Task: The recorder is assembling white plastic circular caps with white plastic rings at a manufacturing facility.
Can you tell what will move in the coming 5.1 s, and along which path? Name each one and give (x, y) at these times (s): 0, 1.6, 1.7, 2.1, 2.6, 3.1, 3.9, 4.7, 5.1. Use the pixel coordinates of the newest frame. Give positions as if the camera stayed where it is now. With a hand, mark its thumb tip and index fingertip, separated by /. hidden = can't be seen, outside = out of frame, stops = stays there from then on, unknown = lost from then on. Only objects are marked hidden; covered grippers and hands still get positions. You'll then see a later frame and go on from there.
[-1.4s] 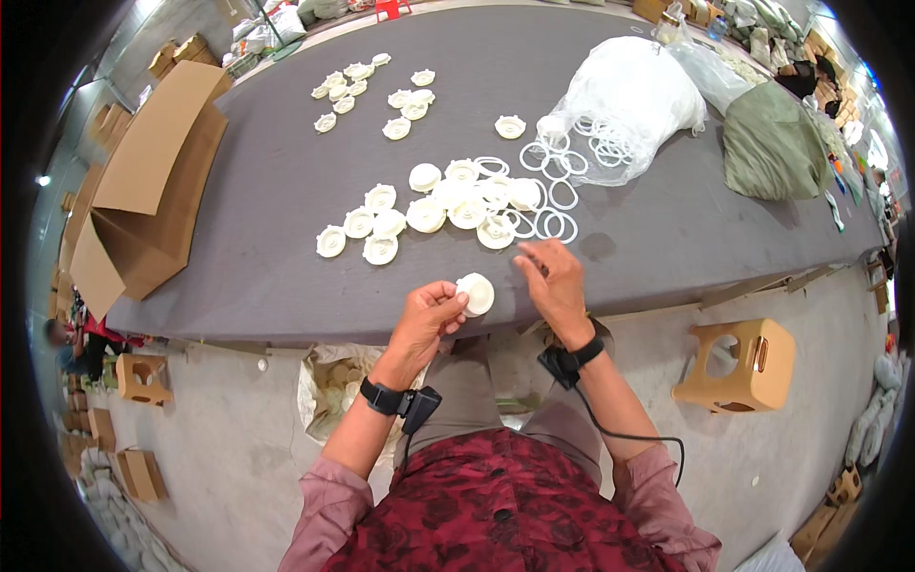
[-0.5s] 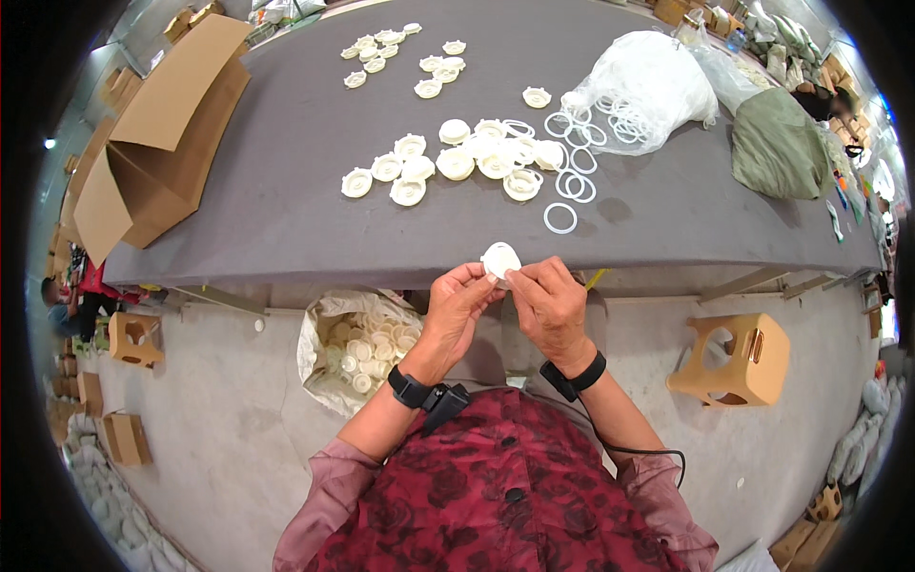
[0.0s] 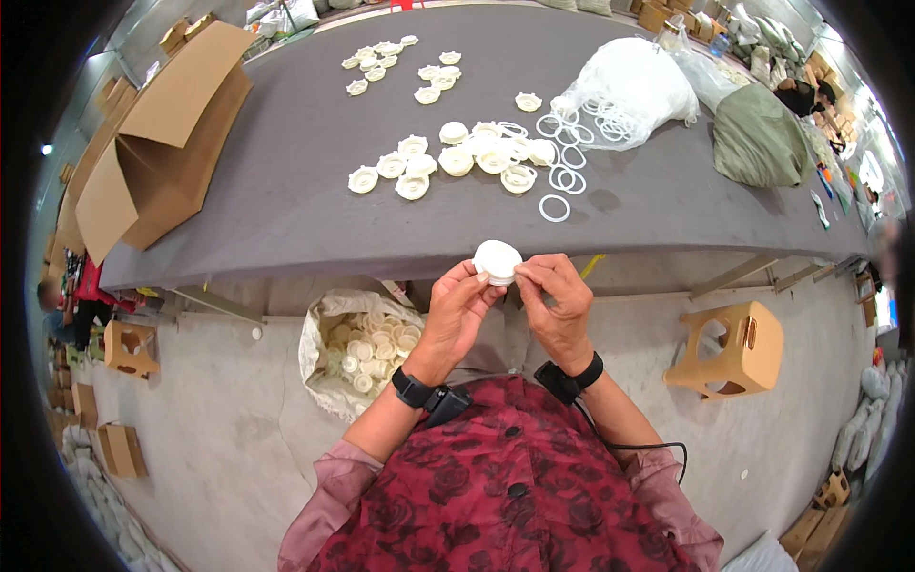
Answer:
white plastic cap: (496, 262) (513, 277) (514, 277) (515, 266) (520, 283) (512, 310) (517, 266) (511, 302) (509, 314)
white plastic ring: (497, 259) (514, 277) (514, 277) (516, 266) (520, 283) (513, 307) (518, 267) (513, 298) (510, 311)
left hand: (482, 275)/(491, 258) (499, 283)/(503, 263) (498, 281)/(502, 261) (507, 284)/(496, 248) (504, 296)/(506, 263) (509, 301)/(510, 274) (509, 285)/(505, 267) (489, 303)/(502, 293) (493, 309)/(502, 304)
right hand: (519, 281)/(520, 267) (536, 280)/(527, 277) (536, 280)/(527, 277) (535, 275)/(528, 274) (540, 273)/(538, 257) (527, 303)/(520, 298) (539, 275)/(532, 268) (537, 302)/(529, 292) (532, 311)/(524, 301)

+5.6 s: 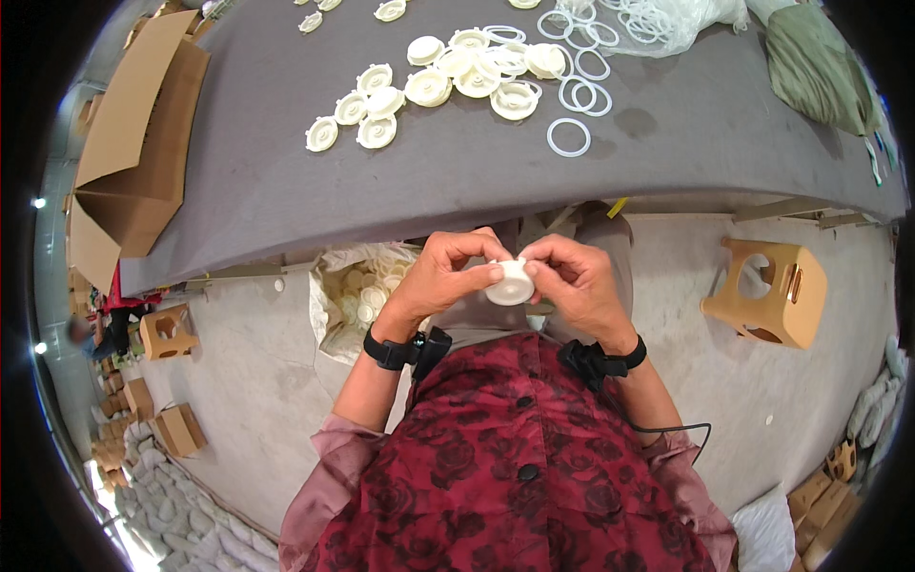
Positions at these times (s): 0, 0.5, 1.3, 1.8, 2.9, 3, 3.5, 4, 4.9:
white plastic cap: (509, 282) (513, 244) (503, 278) (509, 273) (523, 241) (530, 243) (539, 268) (533, 289) hidden
white plastic ring: (509, 282) (513, 245) (503, 278) (509, 274) (523, 243) (530, 245) (539, 268) (533, 289) hidden
left hand: (503, 282)/(506, 274) (486, 246)/(489, 222) (483, 268)/(493, 251) (502, 252)/(512, 237) (524, 265)/(521, 216) (519, 267)/(519, 224) (513, 288)/(512, 247) (514, 284)/(509, 277) (453, 216)/(451, 194)
right hand: (530, 267)/(522, 266) (533, 256)/(532, 222) (533, 276)/(528, 271) (531, 256)/(516, 257) (553, 242)/(539, 241) (556, 244)/(542, 243) (564, 250)/(545, 244) (550, 267)/(534, 262) (564, 162)/(571, 163)

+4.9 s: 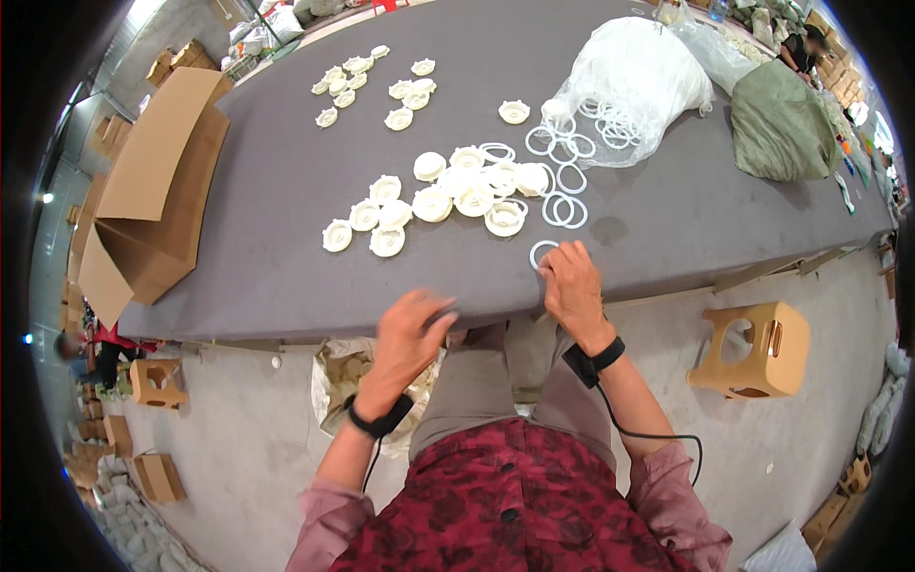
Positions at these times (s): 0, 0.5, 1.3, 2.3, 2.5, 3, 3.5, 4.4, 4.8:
white plastic ring: (546, 256) (545, 267) (504, 277) (510, 345) (511, 357) (507, 319) stops
white plastic cap: (505, 217) (495, 234) (503, 279) (509, 343) (511, 355) (507, 318) stops
white plastic ring: (510, 210) (495, 224) (491, 236) stops
left hand: (451, 320)/(449, 301) (496, 240)/(492, 240) (492, 287)/(498, 284) (488, 325)/(495, 340) (495, 336)/(502, 347) (487, 327)/(507, 310) (513, 334)/(499, 295) stops
right hand: (546, 270)/(552, 271) (551, 281)/(552, 281) (519, 303)/(520, 294) (534, 326)/(527, 318) (529, 339)/(524, 338) (533, 322)/(524, 322) (519, 328)/(519, 319) (520, 329)/(524, 309) (522, 325)/(529, 301)

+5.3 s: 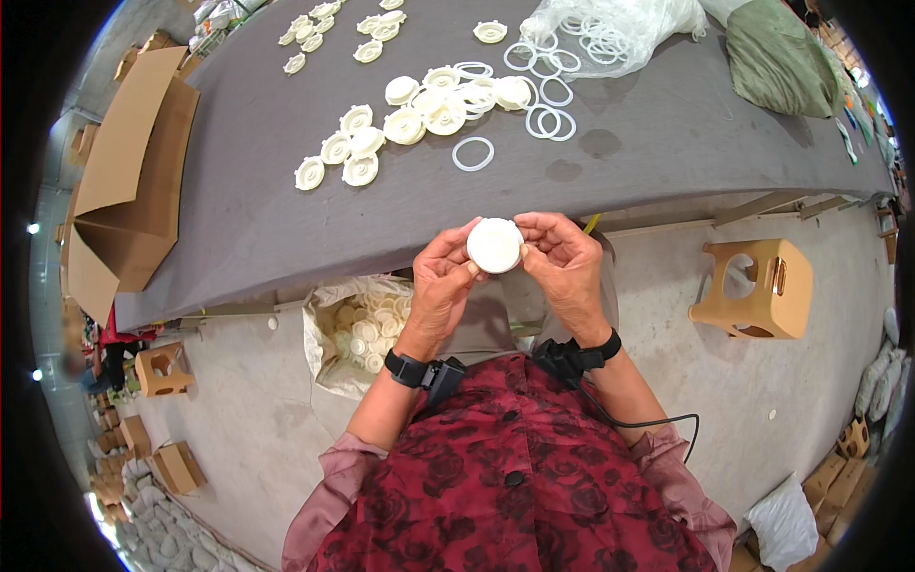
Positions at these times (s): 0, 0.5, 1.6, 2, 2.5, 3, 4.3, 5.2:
white plastic ring: (495, 246) (493, 293) (498, 245) (496, 275) (430, 288) hidden hidden hidden
white plastic cap: (495, 245) (493, 293) (498, 243) (496, 275) (430, 288) hidden hidden hidden
white plastic ring: (473, 153) (473, 153) (473, 153) (473, 153) (473, 153) (488, 175) (463, 188) (487, 231)
white plastic cap: (443, 116) (443, 116) (443, 116) (443, 116) (443, 116) (443, 116) (480, 201) (485, 230)
left hand: (478, 264)/(475, 220) (472, 294)/(484, 273) (495, 269)/(488, 236) (477, 282)/(484, 245) (424, 312)/(422, 273) (427, 198)/(423, 170) (478, 216)/(480, 208) (473, 242)/(483, 231)
right hand: (523, 244)/(519, 221) (516, 279)/(506, 274) (527, 252)/(510, 255) (502, 271)/(499, 251) (472, 228)/(472, 211) (498, 194)/(501, 192) (498, 220)/(499, 214) (506, 205)/(506, 207)

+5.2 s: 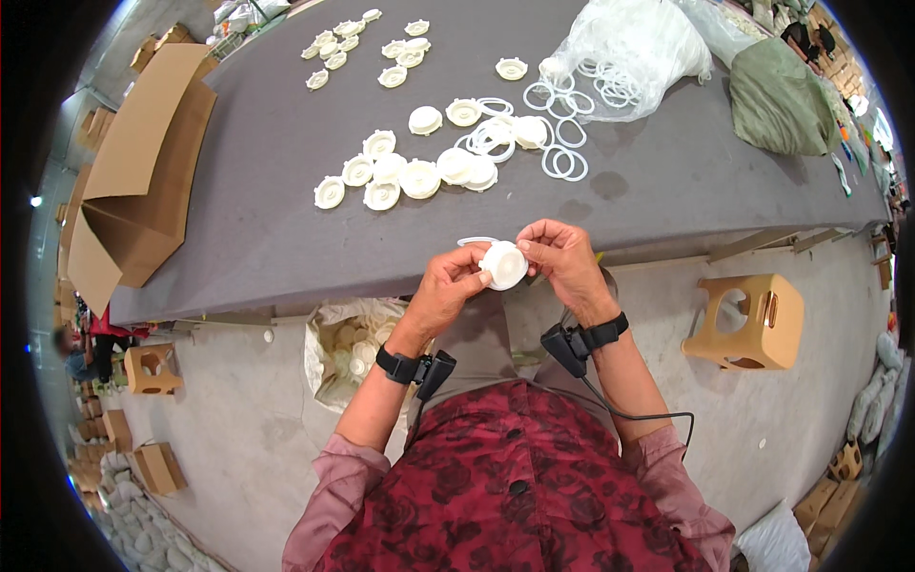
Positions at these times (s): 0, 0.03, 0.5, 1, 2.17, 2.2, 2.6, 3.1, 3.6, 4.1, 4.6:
white plastic ring: (503, 265) (502, 264) (499, 263) (475, 272) (490, 225) (498, 231) (493, 254) (496, 260) (510, 303) (505, 318) (501, 288)
white plastic cap: (503, 265) (502, 264) (499, 263) (478, 273) (490, 226) (498, 232) (493, 253) (497, 259) (511, 303) (506, 317) (501, 287)
left hand: (488, 274)/(498, 264) (487, 272)/(497, 260) (484, 273)/(494, 256) (452, 284)/(465, 259) (463, 231)/(478, 216) (474, 238)/(483, 223) (486, 273)/(484, 260) (480, 270)/(489, 260) (491, 302)/(499, 302) (492, 311)/(499, 290) (504, 310)/(488, 275)
right hand: (521, 241)/(521, 242) (521, 243)/(520, 243) (516, 262)/(510, 248) (497, 276)/(488, 265) (510, 237)/(504, 217) (519, 244)/(513, 224) (515, 255)/(513, 253) (517, 267)/(519, 268) (524, 279)/(515, 267) (523, 305)/(510, 293) (524, 293)/(524, 278)

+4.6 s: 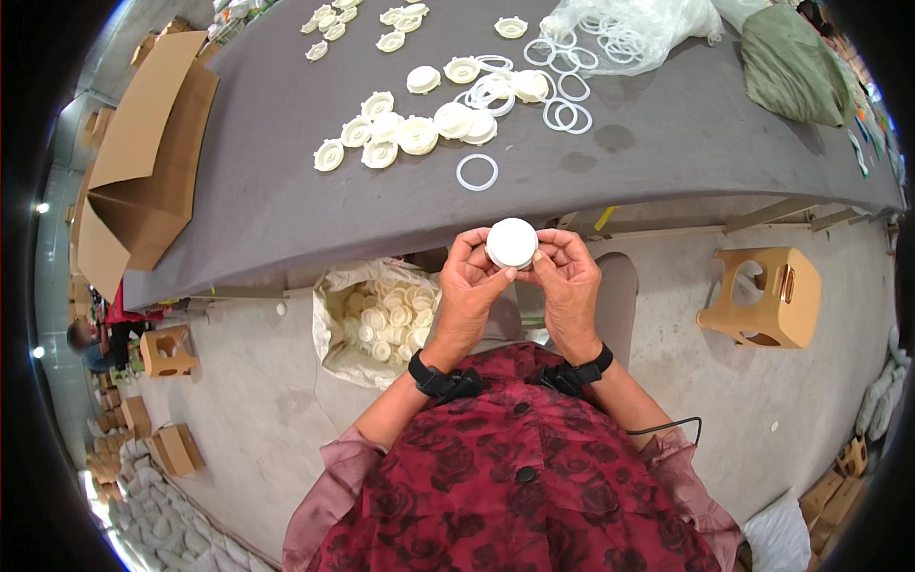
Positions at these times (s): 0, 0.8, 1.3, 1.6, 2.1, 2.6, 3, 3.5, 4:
white plastic ring: (512, 245) (511, 293) (502, 341) (501, 330) (512, 283) (502, 315) (496, 330) hidden hidden
white plastic cap: (512, 243) (511, 293) (502, 342) (501, 330) (512, 283) (502, 315) (496, 331) hidden hidden
white plastic ring: (476, 172) (476, 172) (476, 172) (476, 172) (476, 172) (476, 172) (476, 172) (478, 172) (510, 170)
left hand: (516, 270)/(498, 232) (485, 301)/(497, 272) (484, 338)/(499, 329) (491, 326)/(491, 294) (491, 298)/(491, 274) (480, 317)/(490, 298) (486, 330)/(499, 316) (377, 296)/(371, 273) (411, 146)/(406, 141)
right hand: (537, 251)/(537, 235) (541, 291)/(529, 266) (523, 333)/(517, 321) (522, 316)/(510, 314) (535, 290)/(528, 275) (526, 308)/(520, 304) (507, 320)/(509, 315) (487, 199)/(485, 184) (522, 189)/(522, 186)

